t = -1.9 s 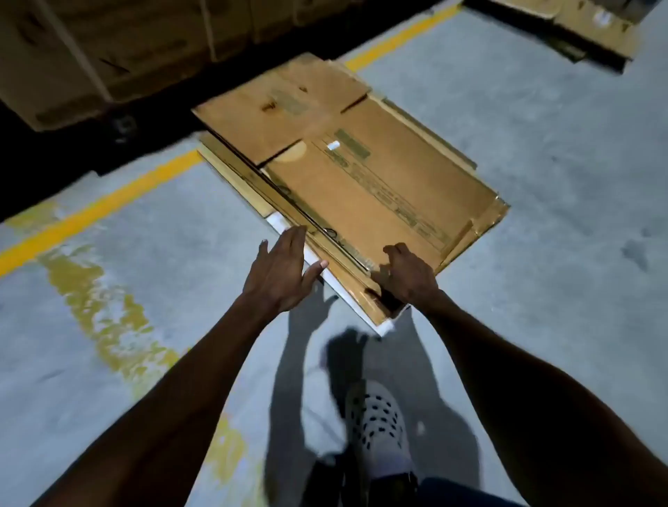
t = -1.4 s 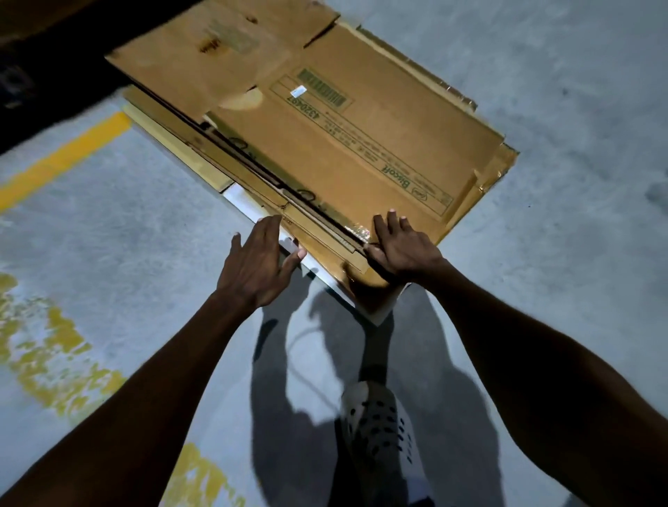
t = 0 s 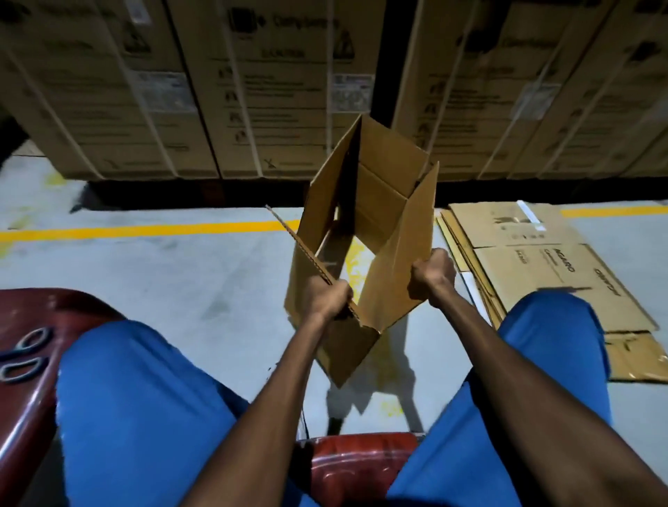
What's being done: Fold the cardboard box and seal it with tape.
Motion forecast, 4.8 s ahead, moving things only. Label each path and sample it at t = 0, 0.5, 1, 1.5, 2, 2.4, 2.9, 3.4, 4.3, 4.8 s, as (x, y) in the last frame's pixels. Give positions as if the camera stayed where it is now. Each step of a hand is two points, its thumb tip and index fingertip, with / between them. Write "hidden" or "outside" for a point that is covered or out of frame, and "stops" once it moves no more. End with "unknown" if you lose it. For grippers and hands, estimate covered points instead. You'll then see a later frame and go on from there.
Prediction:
brown cardboard box: (360, 246) (373, 263) (371, 250) (352, 243) (359, 250) (358, 257) (352, 250) (351, 247) (353, 249) (354, 259)
left hand: (345, 291)/(347, 297) (389, 329)/(385, 358) (321, 224)/(295, 233) (274, 275)/(274, 278) (290, 232)/(284, 253) (280, 255)/(276, 265) (297, 218)/(276, 217) (295, 184)/(292, 193) (297, 188)/(306, 205) (310, 194)/(312, 205)
right hand: (417, 262)/(418, 264) (432, 277)/(438, 268) (438, 267)/(446, 259) (425, 249)/(433, 241) (425, 326)/(415, 289) (397, 268)/(416, 284) (391, 290)/(411, 266) (361, 187)/(380, 159) (361, 214)/(373, 201) (405, 219)/(404, 194)

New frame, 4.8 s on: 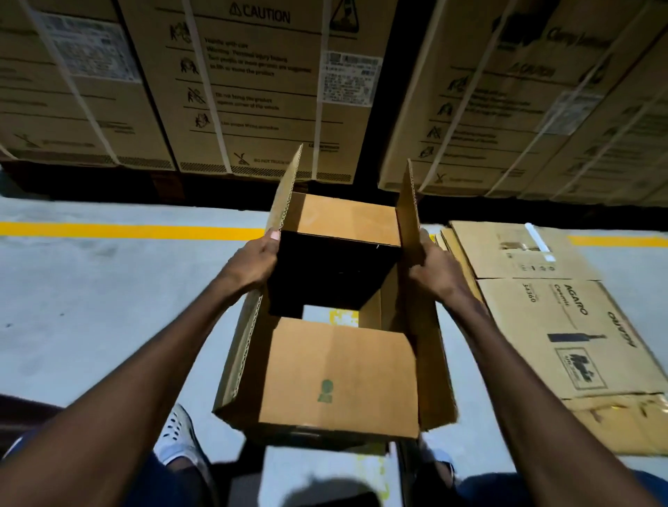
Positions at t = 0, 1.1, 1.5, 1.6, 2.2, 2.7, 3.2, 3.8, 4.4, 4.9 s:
brown cardboard box: (339, 324) (328, 309) (334, 308) (335, 304) (330, 319) stops
roll of clear tape: hidden hidden hidden hidden hidden outside outside (139, 375) (315, 329) (332, 261)
blue-handled scissors: hidden hidden hidden outside outside outside outside (225, 237) (355, 240) (348, 200)
left hand: (280, 226)/(285, 235) (328, 338)/(321, 293) (309, 306)/(307, 282) (283, 296)/(282, 269) outside outside outside (172, 288)/(175, 285) (333, 293)/(311, 251) (345, 246)/(342, 258)
right hand: (414, 267)/(414, 230) (338, 310)/(345, 286) (320, 292)/(327, 279) (289, 278)/(295, 257) outside outside outside (199, 320)/(220, 261) (333, 286)/(354, 255) (342, 236)/(353, 214)

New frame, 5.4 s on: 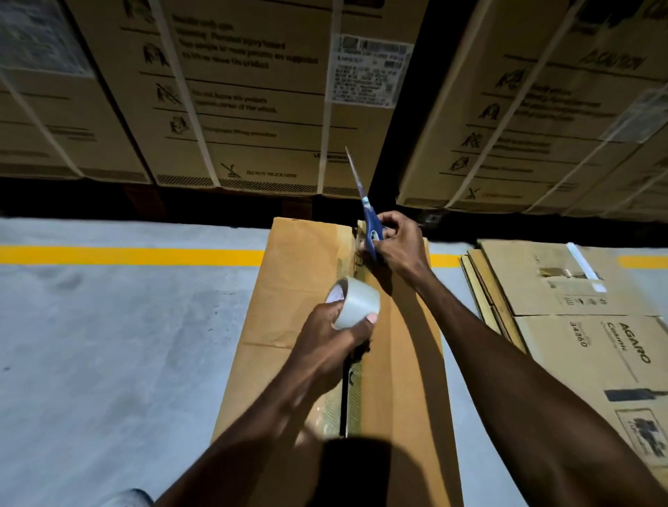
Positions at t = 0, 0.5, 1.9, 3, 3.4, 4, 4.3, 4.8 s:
roll of clear tape: (353, 305) (350, 285) (352, 296) (355, 308) (363, 371) (357, 404) (350, 406) (343, 431)
blue-handled scissors: (366, 209) (356, 193) hidden (343, 217) (345, 215) (352, 249) (329, 270) (321, 298)
left hand: (373, 313)/(368, 316) (371, 293)/(366, 296) (372, 291)/(365, 305) (377, 295)/(367, 311) (385, 346)/(375, 365) (377, 371)/(375, 389) (371, 370)/(368, 386) (379, 394)/(361, 414)
right hand: (366, 247)/(374, 224) (362, 223)/(364, 202) (356, 229)/(358, 228) (344, 243)/(354, 232) (347, 238)/(362, 222) (352, 276)/(367, 256) (347, 289)/(356, 267) (342, 318)/(347, 294)

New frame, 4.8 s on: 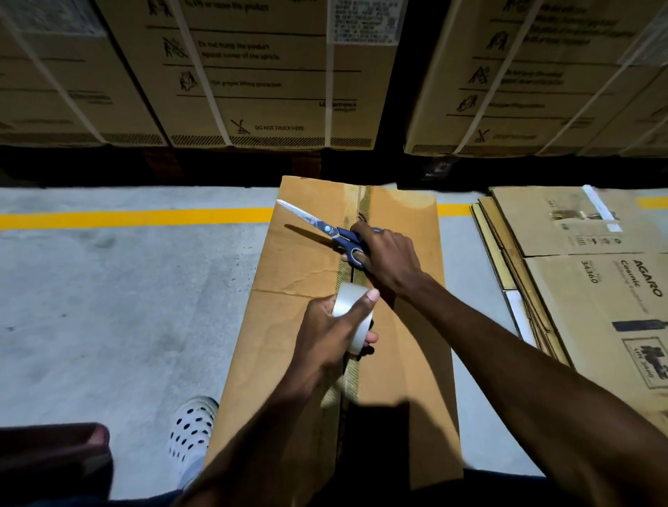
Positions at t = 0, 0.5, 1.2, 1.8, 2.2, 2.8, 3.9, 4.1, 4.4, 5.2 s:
brown cardboard box: (344, 329) (344, 329) (344, 329) (344, 329) (344, 329) (374, 337) (395, 412) stops
roll of clear tape: (353, 317) (352, 354) (351, 388) (349, 464) outside outside (352, 497) (347, 502) (347, 498) (352, 482)
blue-handled scissors: (332, 232) (343, 235) (342, 257) (344, 298) (332, 306) (359, 337) (349, 370) (349, 401) (352, 412) (370, 355)
left hand: (384, 290)/(370, 316) (373, 333)/(367, 343) (374, 368)/(368, 387) (382, 434)/(369, 455) (373, 495)/outside (378, 497)/(364, 504) (351, 476)/(331, 456) (357, 467)/(329, 463) (363, 457)/(333, 454) (355, 436)/(361, 448)
right hand: (352, 248)/(356, 226) (350, 258)/(367, 234) (349, 282)/(370, 255) (357, 336)/(366, 317) (353, 336)/(365, 313) (361, 380)/(379, 353) (359, 407)/(378, 369) (366, 451)/(379, 394) (372, 459)/(382, 394) (383, 404)/(387, 351)

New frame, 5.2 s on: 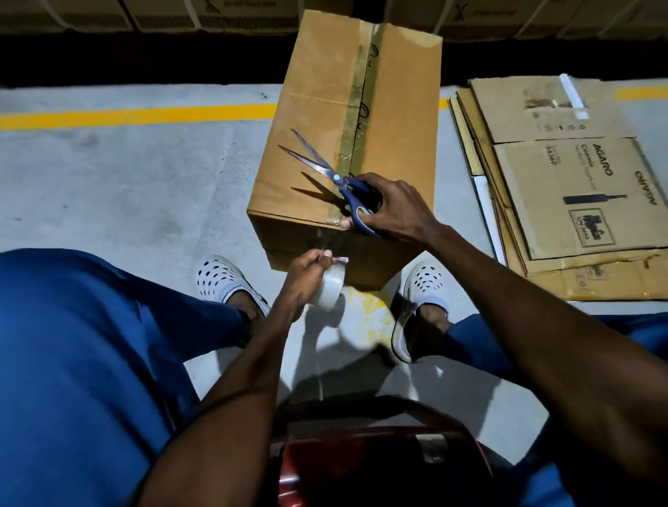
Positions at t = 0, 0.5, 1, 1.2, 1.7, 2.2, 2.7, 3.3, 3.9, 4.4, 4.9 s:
brown cardboard box: (350, 152) (350, 152) (350, 152) (350, 152) (350, 152) (350, 152) (350, 152) (350, 152) (348, 153) (325, 139) (317, 151)
roll of clear tape: (329, 284) (324, 295) (327, 295) (325, 295) (289, 313) (241, 281) (265, 301) (239, 271) (221, 188) (213, 208) (200, 218)
blue-handled scissors: (339, 183) (412, 283) (374, 270) (366, 269) (379, 259) (333, 201) (327, 214) (325, 213) (443, 185) (421, 157) (399, 149)
left hand: (330, 252)/(335, 262) (332, 265)/(334, 269) (332, 266)/(334, 269) (330, 266)/(333, 268) (310, 276)/(301, 287) (280, 262)/(273, 266) (304, 285)/(293, 288) (274, 237)/(268, 239) (246, 195)/(247, 182) (259, 213)/(227, 192) (234, 212)/(215, 198)
right hand: (349, 217)/(354, 183) (420, 298)/(418, 299) (385, 283)/(382, 286) (375, 282)/(378, 290) (381, 283)/(376, 269) (342, 231)/(354, 204) (347, 244)/(354, 215) (338, 234)/(350, 209) (411, 202)/(434, 202) (394, 182)/(418, 166) (399, 175)/(406, 171)

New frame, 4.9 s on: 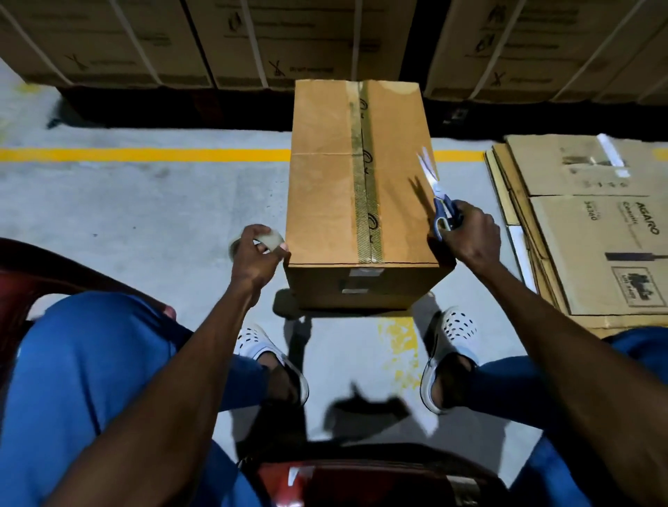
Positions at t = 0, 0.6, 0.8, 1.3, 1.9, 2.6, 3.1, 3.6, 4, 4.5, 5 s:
roll of clear tape: (257, 248) (310, 323) (311, 330) (318, 323) (258, 317) (252, 268) (258, 262) (261, 259) stops
blue-handled scissors: (439, 199) (374, 218) (349, 240) (364, 230) (494, 221) (513, 253) (508, 256) (487, 256) (493, 246) (484, 227) (471, 216)
left hand: (287, 245)/(271, 231) (325, 290)/(330, 285) (327, 300)/(335, 294) (332, 285)/(302, 251) (291, 291)/(259, 305) (273, 256)/(241, 266) (280, 250)/(247, 261) (281, 248)/(247, 260) (285, 249)/(249, 262) (282, 248)/(249, 263) (283, 246)/(256, 249)
right hand: (438, 222)/(445, 219) (357, 274)/(369, 236) (337, 302)/(347, 258) (339, 281)/(356, 248) (451, 246)/(468, 231) (469, 265)/(493, 257) (465, 266)/(488, 259) (454, 260)/(471, 255) (457, 256)/(477, 259) (453, 243)/(476, 243) (452, 240)/(471, 231)

